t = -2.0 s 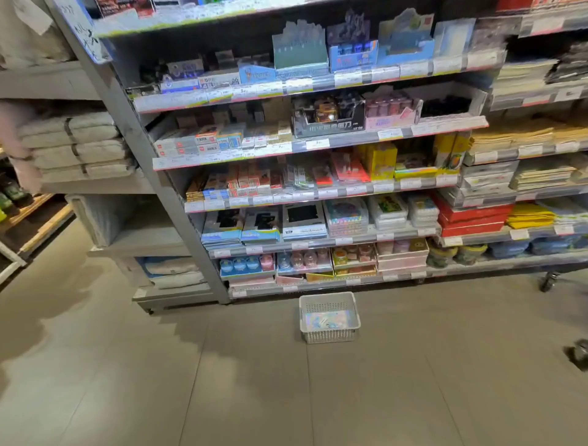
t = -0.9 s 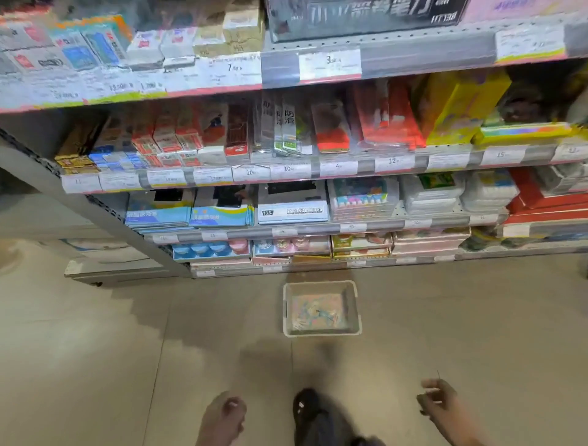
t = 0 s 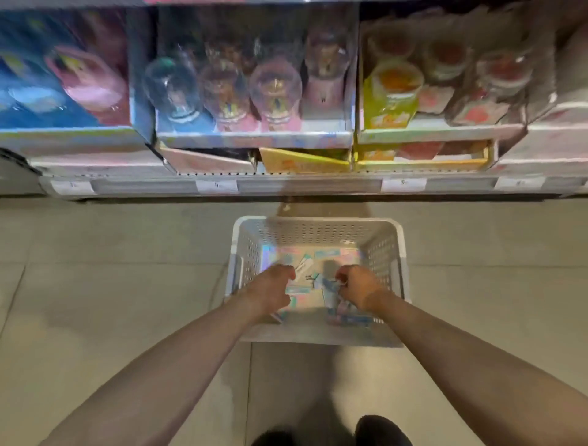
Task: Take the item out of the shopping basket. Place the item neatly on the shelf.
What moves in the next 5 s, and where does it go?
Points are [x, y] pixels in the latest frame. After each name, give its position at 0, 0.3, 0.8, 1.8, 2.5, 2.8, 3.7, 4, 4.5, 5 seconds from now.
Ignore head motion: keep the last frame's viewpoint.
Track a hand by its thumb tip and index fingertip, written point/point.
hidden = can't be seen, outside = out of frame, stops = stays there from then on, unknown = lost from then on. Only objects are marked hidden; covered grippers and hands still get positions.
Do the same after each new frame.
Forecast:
bunch of pastel erasers: [334, 294] [334, 294] [319, 281] [318, 287] hidden hidden hidden hidden hidden hidden
left hand: [286, 296]/[292, 277] [284, 296]/[296, 284] [294, 287]/[297, 277] [295, 279]/[298, 272] [291, 268]/[297, 255] [299, 270]/[296, 261] unknown
right hand: [334, 283]/[335, 283] [323, 299]/[325, 269] [317, 291]/[324, 274] [314, 287]/[315, 277] [345, 282]/[334, 258] [339, 274]/[337, 262] unknown

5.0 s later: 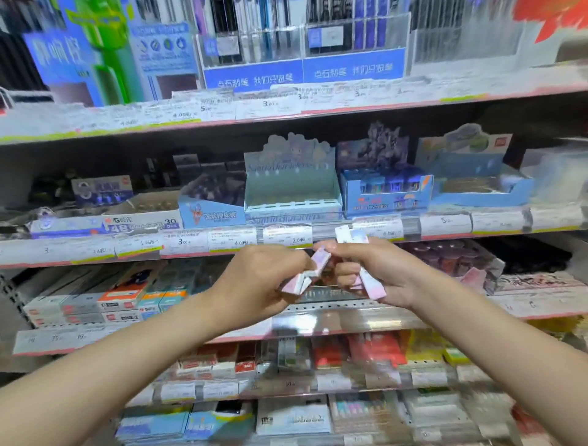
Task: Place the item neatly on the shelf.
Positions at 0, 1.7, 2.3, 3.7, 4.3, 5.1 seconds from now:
bunch of pastel erasers: [301, 279] [237, 217] [237, 203] [226, 177] [235, 189] [230, 222]
bunch of pastel erasers: [360, 262] [266, 166] [274, 164] [286, 182] [274, 156] [271, 170]
blue and pink eraser: hidden hidden hidden [257, 170] [265, 182] [256, 184]
left hand: [306, 277]/[309, 269] [231, 213]/[263, 204] [237, 207]/[258, 200] [245, 181]/[230, 191] [222, 198]/[240, 178] [228, 220]/[263, 207]
right hand: [323, 250]/[314, 251] [255, 174]/[261, 176] [254, 176]/[261, 178] [271, 136]/[271, 159] [262, 175]/[258, 177] [254, 176]/[252, 163]

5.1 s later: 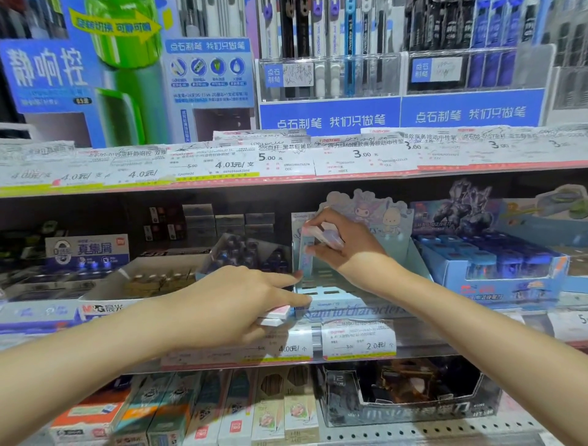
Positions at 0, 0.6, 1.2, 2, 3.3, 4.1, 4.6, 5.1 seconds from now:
bunch of pastel erasers: [275, 315] [272, 317] [275, 299] [257, 289] [278, 321] [283, 290] [304, 272] [286, 268]
bunch of pastel erasers: [328, 235] [330, 236] [332, 229] [327, 254] [331, 240] [362, 266] [345, 263] hidden
left hand: [272, 313]/[322, 292] [254, 352]/[308, 313] [277, 305]/[320, 284] [312, 256]/[312, 266] [273, 321]/[319, 289] [300, 292]/[310, 294] [347, 277]/[343, 300] [317, 268]/[306, 291]
right hand: [304, 244]/[301, 225] [307, 244]/[305, 226] [306, 238]/[304, 246] [301, 264]/[313, 263] [307, 247]/[306, 232] [336, 212]/[342, 241] [329, 210]/[334, 242] [320, 231]/[326, 212]

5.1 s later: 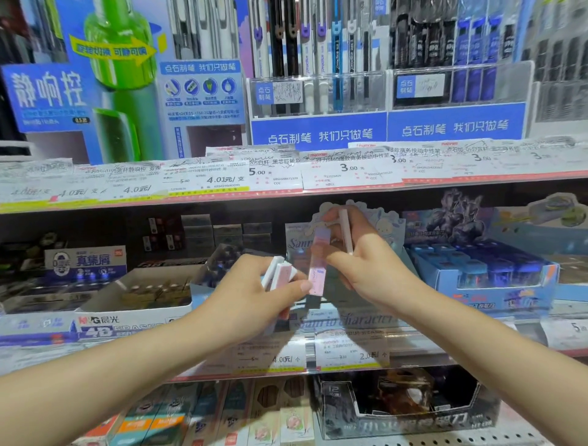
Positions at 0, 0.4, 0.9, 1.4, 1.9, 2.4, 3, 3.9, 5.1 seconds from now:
bunch of pastel erasers: [278, 279] [272, 318] [270, 323] [269, 322] [267, 321] [269, 318] [262, 279] [267, 324] [279, 300]
pink and purple eraser: [319, 262] [310, 260] [303, 271] [303, 271] [304, 271] [300, 280] [299, 293] [299, 293] hidden
blue and pink eraser: [346, 230] [335, 233] [327, 244] [328, 245] [331, 245] [324, 257] [310, 282] [307, 273] hidden
left hand: [309, 279]/[298, 301] [276, 318]/[316, 292] [273, 328]/[311, 301] [269, 326]/[310, 301] [271, 327]/[312, 301] [271, 322]/[313, 298] [306, 257]/[296, 303] [264, 325]/[314, 296] [320, 317]/[305, 328]
right hand: [312, 241]/[318, 223] [303, 244]/[312, 232] [295, 257]/[306, 245] [300, 253]/[303, 247] [299, 257]/[303, 245] [301, 266]/[294, 269] [313, 286]/[285, 284] [301, 274]/[302, 257] [287, 295]/[282, 277]

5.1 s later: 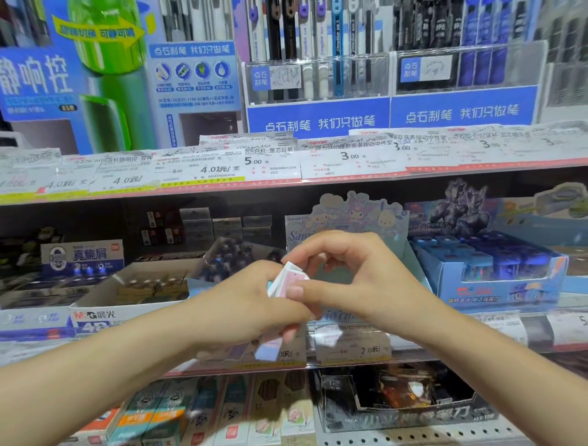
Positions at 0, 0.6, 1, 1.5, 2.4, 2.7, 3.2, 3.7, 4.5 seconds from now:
bunch of pastel erasers: [277, 294] [243, 253] [262, 256] [278, 281] [274, 276] [274, 272] [276, 250] [265, 270] [242, 247]
pink and purple eraser: [288, 285] [300, 259] [311, 284] [327, 245] [318, 257] [324, 255] [320, 263] hidden hidden
blue and pink eraser: hidden hidden hidden hidden hidden hidden hidden [281, 257] [296, 276]
left hand: [320, 312]/[304, 323] [294, 265]/[296, 277] [304, 270]/[293, 282] [272, 281]/[319, 246] [272, 279]/[318, 254] [269, 279]/[317, 264] [271, 262]/[272, 274] [316, 272]/[323, 282] [286, 241]/[290, 244]
right hand: [285, 289]/[280, 270] [321, 263]/[326, 256] [312, 284]/[286, 233] [336, 242]/[313, 220] [347, 248]/[316, 240] [350, 241]/[325, 236] [339, 246]/[312, 218] [290, 257]/[287, 252] [309, 294]/[305, 283]

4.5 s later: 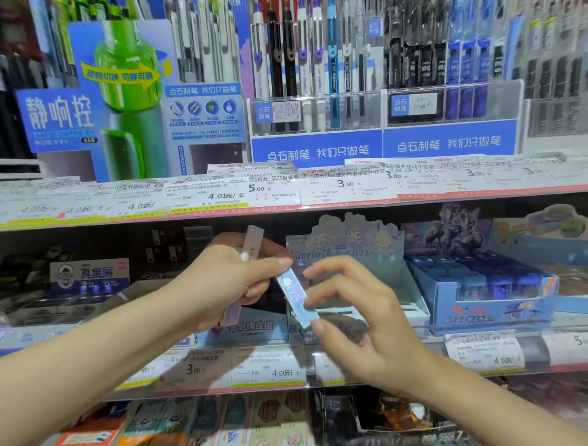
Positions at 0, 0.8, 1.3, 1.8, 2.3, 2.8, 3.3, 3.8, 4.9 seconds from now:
bunch of pastel erasers: [244, 267] [277, 290] [273, 283] [273, 283] [273, 282] [256, 283] [236, 283] [220, 311] hidden
blue and pink eraser: [296, 295] [321, 260] [320, 272] [319, 272] [319, 283] hidden hidden hidden hidden
pink and purple eraser: hidden hidden hidden hidden hidden [273, 270] [294, 269] [299, 294] [320, 284]
left hand: [286, 261]/[291, 264] [271, 290]/[313, 278] [271, 288]/[314, 291] [269, 284]/[316, 283] [273, 286]/[315, 287] [280, 276]/[293, 296] [282, 310]/[278, 314] [289, 276]/[286, 296] [267, 282]/[324, 277]
right hand: [309, 313]/[305, 302] [324, 261]/[319, 236] [327, 266]/[317, 252] [320, 268]/[317, 254] [342, 268]/[318, 268] [297, 267]/[288, 248] [317, 272]/[317, 269] [302, 302]/[298, 273] [318, 267]/[323, 272]

